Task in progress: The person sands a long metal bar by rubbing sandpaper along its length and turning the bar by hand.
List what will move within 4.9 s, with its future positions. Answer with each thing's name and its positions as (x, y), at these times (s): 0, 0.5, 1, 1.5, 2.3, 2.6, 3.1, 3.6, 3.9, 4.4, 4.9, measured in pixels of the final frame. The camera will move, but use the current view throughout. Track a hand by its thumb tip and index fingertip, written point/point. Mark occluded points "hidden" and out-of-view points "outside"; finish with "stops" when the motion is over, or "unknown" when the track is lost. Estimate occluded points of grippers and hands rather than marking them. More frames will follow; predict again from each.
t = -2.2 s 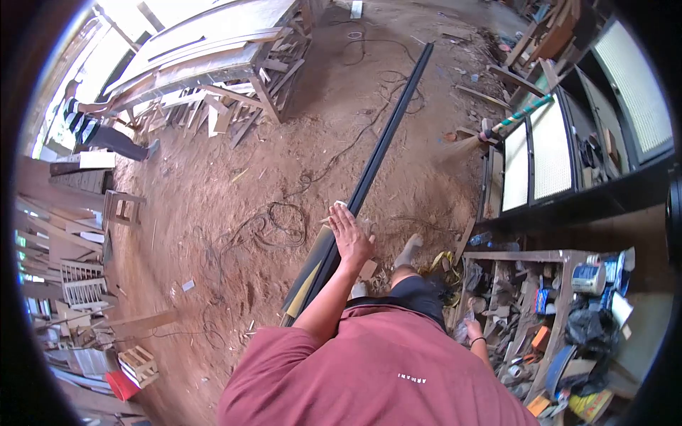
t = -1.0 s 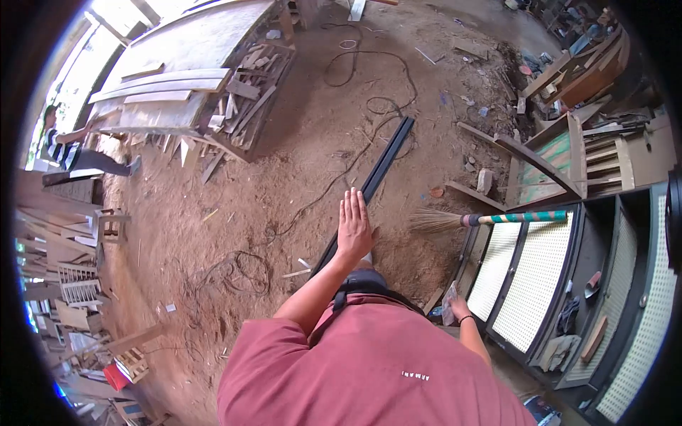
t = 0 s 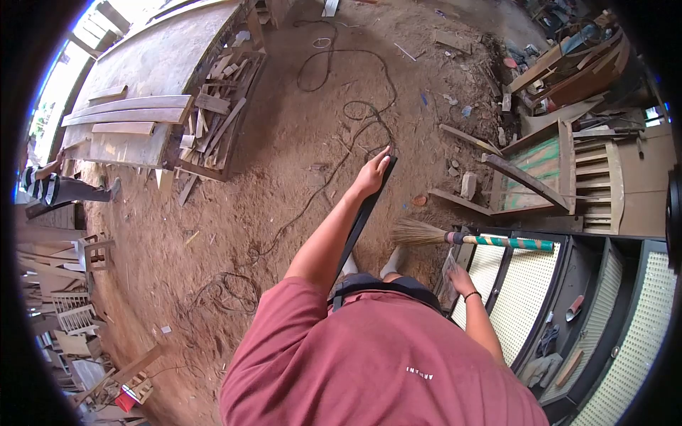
long black metal bar: (360, 222) (351, 233) (351, 233) (350, 240) (308, 320) (274, 384) (267, 402) (258, 420) (259, 419) outside outside
sheet of sandpaper: (449, 277) (439, 256) (421, 228) (510, 266) (562, 297) hidden hidden hidden hidden hidden hidden
left hand: (388, 158)/(388, 145) (363, 167)/(368, 164) (323, 183)/(330, 203) (353, 239)/(346, 222) (313, 324)/(295, 310) (300, 346)/(288, 342) (278, 400)/(282, 395) (271, 400)/(269, 385) (265, 388)/(268, 378) (299, 419)/(299, 408) outside
right hand: (447, 270)/(449, 265) (436, 254)/(438, 246) (422, 227)/(420, 221) (514, 274)/(514, 266) (571, 291)/(576, 296) (422, 295)/(422, 284) (305, 361)/(279, 350) (296, 361)/(281, 355) (296, 362)/(276, 355) (279, 420)/(268, 423) outside

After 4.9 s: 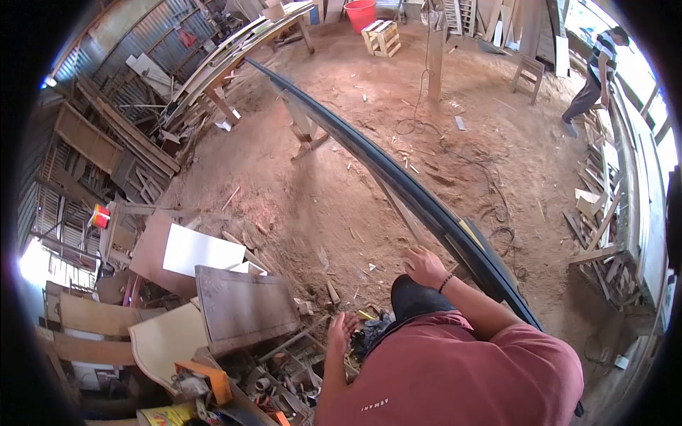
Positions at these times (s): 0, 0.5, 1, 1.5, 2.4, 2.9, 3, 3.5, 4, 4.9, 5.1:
long black metal bar: (421, 202) (421, 202) (345, 123) (341, 124) (339, 120) (335, 110) (335, 106) (342, 122) (342, 131) (342, 133) (344, 136)
left hand: (342, 313)/(348, 312) (340, 236)/(343, 242) (344, 146)/(348, 154) (330, 113)/(325, 125) (322, 107)/(329, 115) (311, 100)/(328, 101) (319, 95)/(330, 100) (333, 110)/(334, 115) (337, 119)/(337, 122) (338, 123)/(339, 126) (335, 125)/(334, 136)
right hand: (405, 264)/(405, 256) (382, 178)/(382, 160) (375, 163)/(388, 156) (366, 158)/(376, 149) (368, 155)/(377, 149) (374, 144)/(384, 154) (373, 131)/(381, 149) (380, 157)/(393, 154) (378, 164)/(388, 166) (376, 170)/(386, 171) (373, 163)/(386, 165)

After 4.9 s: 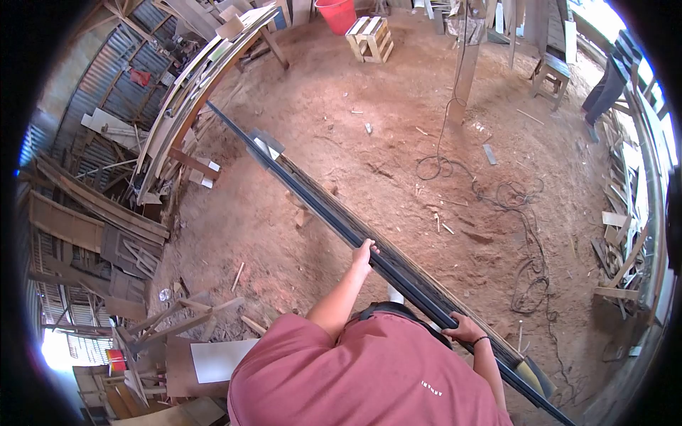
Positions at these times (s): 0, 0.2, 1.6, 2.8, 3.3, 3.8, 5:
long black metal bar: (386, 271) (389, 273) (392, 273) (396, 276) (404, 283) (449, 318) hidden
left hand: (371, 238)/(373, 242) (365, 235)/(362, 242) (418, 312)/(421, 297) (400, 292)/(406, 277) (398, 292)/(403, 279) (425, 317)/(445, 297) (506, 399)/(532, 392)
right hand: (443, 333)/(450, 318) (441, 332)/(451, 316) (457, 343)/(466, 329) (443, 325)/(451, 312) (439, 324)/(449, 313) (461, 326)/(478, 317) outside

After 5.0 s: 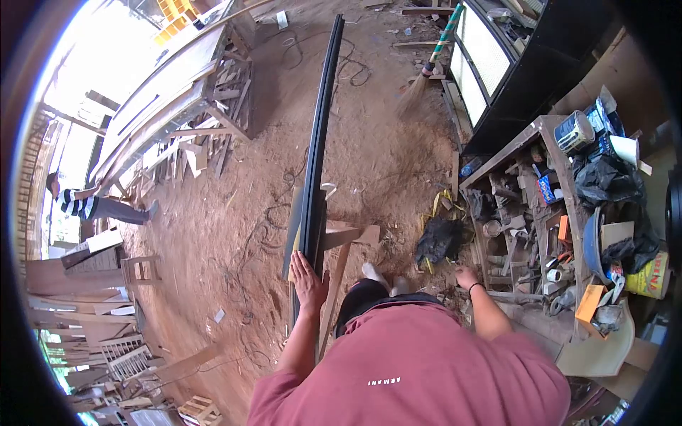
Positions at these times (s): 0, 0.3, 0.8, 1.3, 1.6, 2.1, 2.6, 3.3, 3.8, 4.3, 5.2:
long black metal bar: (309, 224) (309, 224) (309, 224) (309, 224) (309, 224) (309, 224) (335, 48) (332, 58) stops
sheet of sandpaper: (499, 15) (499, 15) (499, 15) (499, 15) (499, 18) (450, 11) (331, 16) (327, 28) (327, 29) (335, 23) (331, 30)
left hand: (327, 271)/(298, 253) (331, 225)/(304, 201) (338, 141)/(317, 115) (345, 85)/(328, 64) (349, 64)/(333, 44) (349, 31)/(336, 18) (340, 51)/(330, 54) (337, 56)/(329, 58) stops
right hand: (454, 274)/(456, 271) (453, 259)/(456, 259) (454, 231)/(456, 236) (477, 33)/(481, 31) (498, 14)/(507, 31) (447, 11)/(455, 11) (338, 26)/(330, 21) (343, 33)/(331, 34) (345, 32)/(331, 33) (347, 28)/(335, 28) (344, 35)/(330, 34)

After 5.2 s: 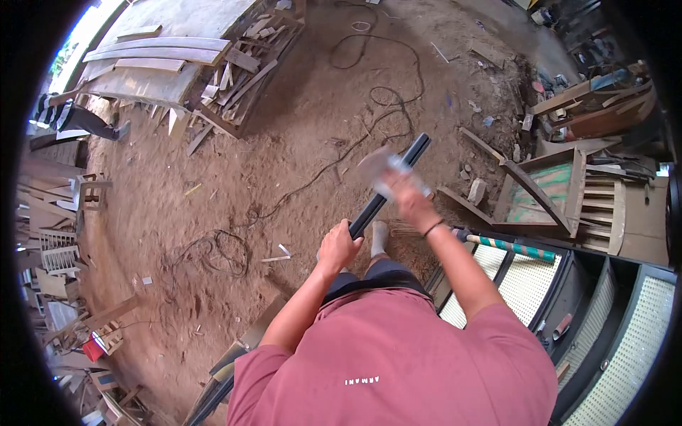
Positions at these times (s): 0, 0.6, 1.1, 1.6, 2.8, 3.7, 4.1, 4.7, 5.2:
long black metal bar: (355, 230) (329, 257) (309, 281) (306, 283) (287, 318) (270, 344) (253, 369) (231, 393) (216, 400)
sheet of sandpaper: (389, 174) (400, 158) (349, 211) (351, 209) (321, 250) (341, 225) (316, 263) (310, 267) (282, 303)
left hand: (360, 238)/(348, 229) (344, 257)/(336, 242) (317, 277)/(316, 274) (319, 276)/(317, 274) (295, 322)/(286, 307) (286, 323)/(276, 316) (287, 326)/(273, 316) (268, 364)/(255, 350) (245, 378)/(233, 369)
right hand: (400, 193)/(382, 175) (406, 179)/(393, 156) (371, 233)/(347, 212) (377, 223)/(353, 205) (339, 268)/(321, 250) (347, 250)/(335, 230) (329, 275)/(312, 260) (323, 285)/(307, 268) (297, 319)/(281, 303)

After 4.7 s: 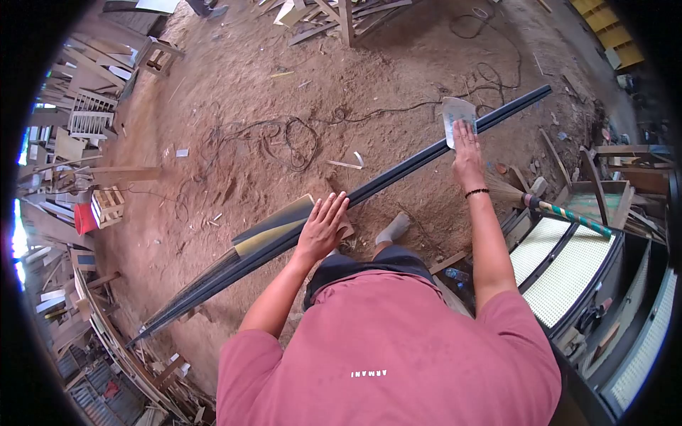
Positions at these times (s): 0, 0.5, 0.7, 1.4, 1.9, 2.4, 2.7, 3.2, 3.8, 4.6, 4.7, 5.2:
long black metal bar: (304, 229) (266, 250) (255, 255) (238, 268) (230, 275) (217, 281) (211, 285) (211, 286) stops
sheet of sandpaper: (460, 121) (419, 145) (360, 180) (293, 223) (283, 236) (275, 237) (365, 176) (332, 194) (299, 213) (202, 283) (214, 276) (229, 271)
left hand: (346, 229)/(346, 199) (290, 251)/(288, 227) (278, 257)/(271, 233) (275, 255)/(270, 236) (270, 255)/(267, 237) (256, 268)/(249, 254) (246, 272)/(237, 260) (240, 275)/(231, 267) (238, 281)/(227, 268) (205, 299)/(200, 289) stops
right hand: (460, 148)/(457, 121) (422, 172)/(416, 145) (365, 201)/(359, 175) (308, 242)/(294, 221) (293, 258)/(279, 238) (295, 257)/(284, 233) (369, 205)/(361, 176) (340, 218)/(328, 192) (308, 238)/(294, 214) (212, 301)/(199, 285) (225, 293)/(213, 276) (237, 291)/(228, 272)

